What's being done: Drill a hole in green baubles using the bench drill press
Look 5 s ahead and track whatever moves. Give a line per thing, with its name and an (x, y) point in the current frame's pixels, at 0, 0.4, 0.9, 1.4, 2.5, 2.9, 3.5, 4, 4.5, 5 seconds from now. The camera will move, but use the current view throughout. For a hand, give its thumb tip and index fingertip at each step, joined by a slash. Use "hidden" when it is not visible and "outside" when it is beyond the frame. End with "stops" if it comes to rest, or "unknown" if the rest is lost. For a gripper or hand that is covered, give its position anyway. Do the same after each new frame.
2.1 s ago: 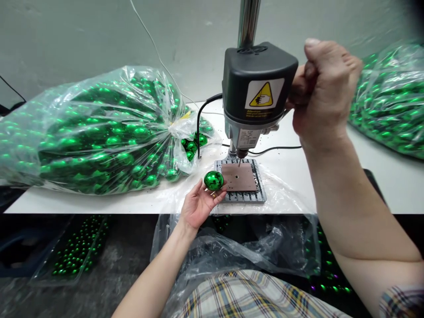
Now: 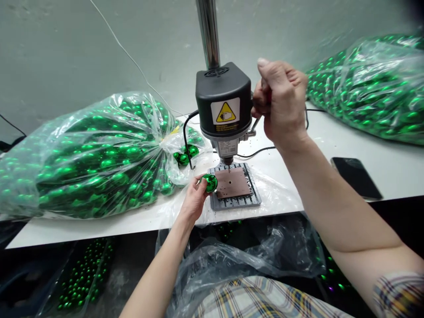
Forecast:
shiny green bauble: (209, 183) (212, 180) (225, 175) (231, 178) (231, 178) (231, 178) (232, 219) hidden hidden hidden
shiny green bauble: hidden hidden hidden hidden hidden hidden hidden hidden (173, 167) (221, 175)
drill press feed lever: (256, 121) (258, 121) (257, 120) (257, 121) (256, 136) (257, 136) (256, 121) (254, 121) (255, 121) (257, 120)
left hand: (206, 177)/(207, 176) (212, 175)/(211, 173) (230, 180)/(221, 168) (237, 184)/(230, 170) (237, 183)/(229, 170) (237, 183)/(227, 171) (241, 232)/(239, 213) (190, 161)/(189, 157) (167, 163)/(173, 158) (223, 181)/(216, 170)
right hand: (264, 39)/(270, 92) (268, 34)/(272, 92) (270, 31)/(273, 92) (275, 28)/(272, 90) (267, 136)/(283, 158) (265, 135)/(279, 159) (257, 70)/(270, 92) (257, 72)/(268, 96) (255, 64)/(270, 95) (268, 40)/(269, 93)

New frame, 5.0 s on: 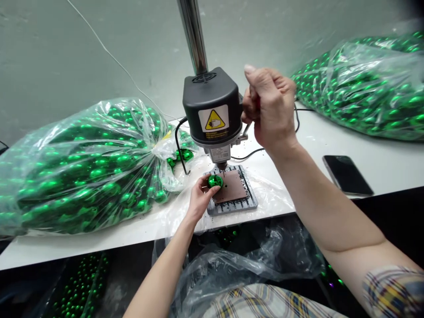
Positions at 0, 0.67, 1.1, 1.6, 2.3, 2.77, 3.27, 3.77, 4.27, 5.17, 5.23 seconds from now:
shiny green bauble: (215, 182) (227, 182) (226, 182) (225, 182) (224, 183) (218, 198) (216, 245) hidden hidden hidden hidden
shiny green bauble: hidden hidden hidden hidden hidden hidden hidden hidden (196, 185) (226, 182) (226, 182)
drill press feed lever: (248, 126) (248, 127) (247, 138) (247, 140) (248, 143) (244, 130) (242, 129) (243, 127) (244, 129) (248, 129) (248, 129)
left hand: (219, 185)/(212, 174) (233, 188)/(224, 173) (233, 189)/(223, 172) (233, 189)/(224, 173) (233, 189)/(224, 173) (232, 205)/(226, 191) (179, 166)/(183, 162) unknown
right hand: (252, 47)/(258, 98) (243, 57)/(258, 95) (253, 91)/(267, 129) (257, 134)/(276, 156) (254, 161)/(273, 176) (249, 61)/(262, 106) (246, 72)/(261, 109) (246, 72)/(263, 109) (254, 63)/(264, 105) (266, 54)/(264, 103) (264, 54)/(264, 103)

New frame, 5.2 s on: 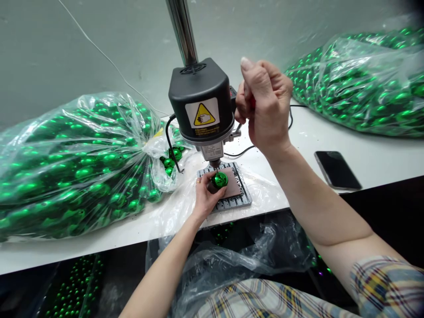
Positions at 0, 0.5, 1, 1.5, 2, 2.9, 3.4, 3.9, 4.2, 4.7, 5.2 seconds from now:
shiny green bauble: (220, 180) (220, 179) (220, 179) (220, 180) (218, 194) hidden hidden hidden hidden hidden hidden
shiny green bauble: hidden hidden hidden hidden hidden hidden (172, 180) (204, 181) (212, 178) (219, 179) (221, 179)
drill press feed lever: (239, 125) (237, 130) (238, 136) (241, 140) (236, 127) (233, 125) (235, 129) (239, 127) (240, 128) (239, 127) (237, 132)
left hand: (224, 187)/(217, 174) (225, 185)/(217, 174) (225, 185)/(216, 174) (225, 185)/(217, 174) (226, 200)/(217, 191) (179, 158)/(175, 149) (150, 176)/(174, 174) (208, 181)/(200, 175) (218, 180)/(209, 172) (225, 184)/(218, 171) (226, 186)/(217, 171)
right hand: (254, 40)/(256, 97) (256, 54)/(258, 105) (250, 126)/(268, 153) (246, 155)/(264, 171) (238, 60)/(255, 104) (236, 64)/(256, 107) (238, 65)/(254, 106) (252, 44)/(257, 102) (252, 44)/(256, 100) (258, 46)/(257, 99) (250, 73)/(259, 113)

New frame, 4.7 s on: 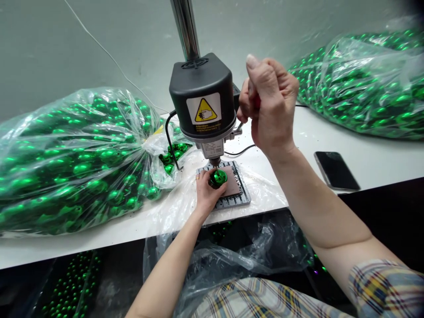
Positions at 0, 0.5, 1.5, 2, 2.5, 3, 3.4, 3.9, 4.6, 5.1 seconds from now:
shiny green bauble: (219, 178) (220, 178) (220, 178) (220, 178) (220, 177) (221, 178) (220, 178) (221, 178) (199, 184) (210, 176)
drill press feed lever: (241, 125) (239, 130) (238, 130) (239, 133) (240, 136) (241, 136) (240, 136) (237, 134) (236, 131) (238, 130)
right hand: (265, 39)/(261, 96) (255, 67)/(262, 111) (261, 69)/(264, 113) (247, 87)/(264, 126) (248, 98)/(262, 134) (249, 118)/(267, 148) (251, 127)/(270, 152) (242, 88)/(261, 128) (234, 65)/(260, 105) (254, 47)/(263, 104)

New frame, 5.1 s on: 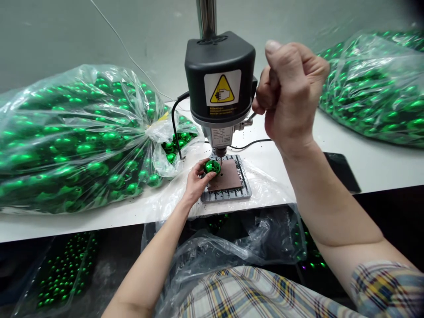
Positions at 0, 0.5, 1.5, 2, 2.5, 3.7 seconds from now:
shiny green bauble: (212, 168) (219, 166) (222, 169) stops
drill press feed lever: (254, 115) (254, 114) (254, 114) (254, 114) (254, 119) (253, 130)
left hand: (215, 171)/(209, 159) (223, 175)/(218, 160) (227, 177)/(223, 161) (227, 176)/(222, 162) stops
right hand: (295, 7)/(283, 88) (301, 7)/(282, 88) (289, 12)/(284, 85) (295, 10)/(284, 87) (282, 43)/(282, 106) (259, 145)/(274, 165)

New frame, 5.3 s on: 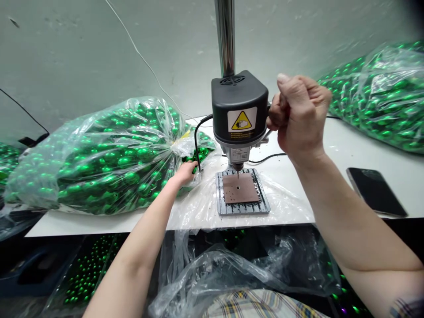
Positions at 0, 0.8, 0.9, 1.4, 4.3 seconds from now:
left hand: (196, 173)/(198, 165) (220, 182)/(213, 177) (216, 179)/(211, 175) (230, 182)/(218, 177) unknown
right hand: (278, 70)/(290, 110) (284, 63)/(292, 106) (281, 66)/(292, 106) (279, 71)/(293, 106) (288, 115)/(294, 147)

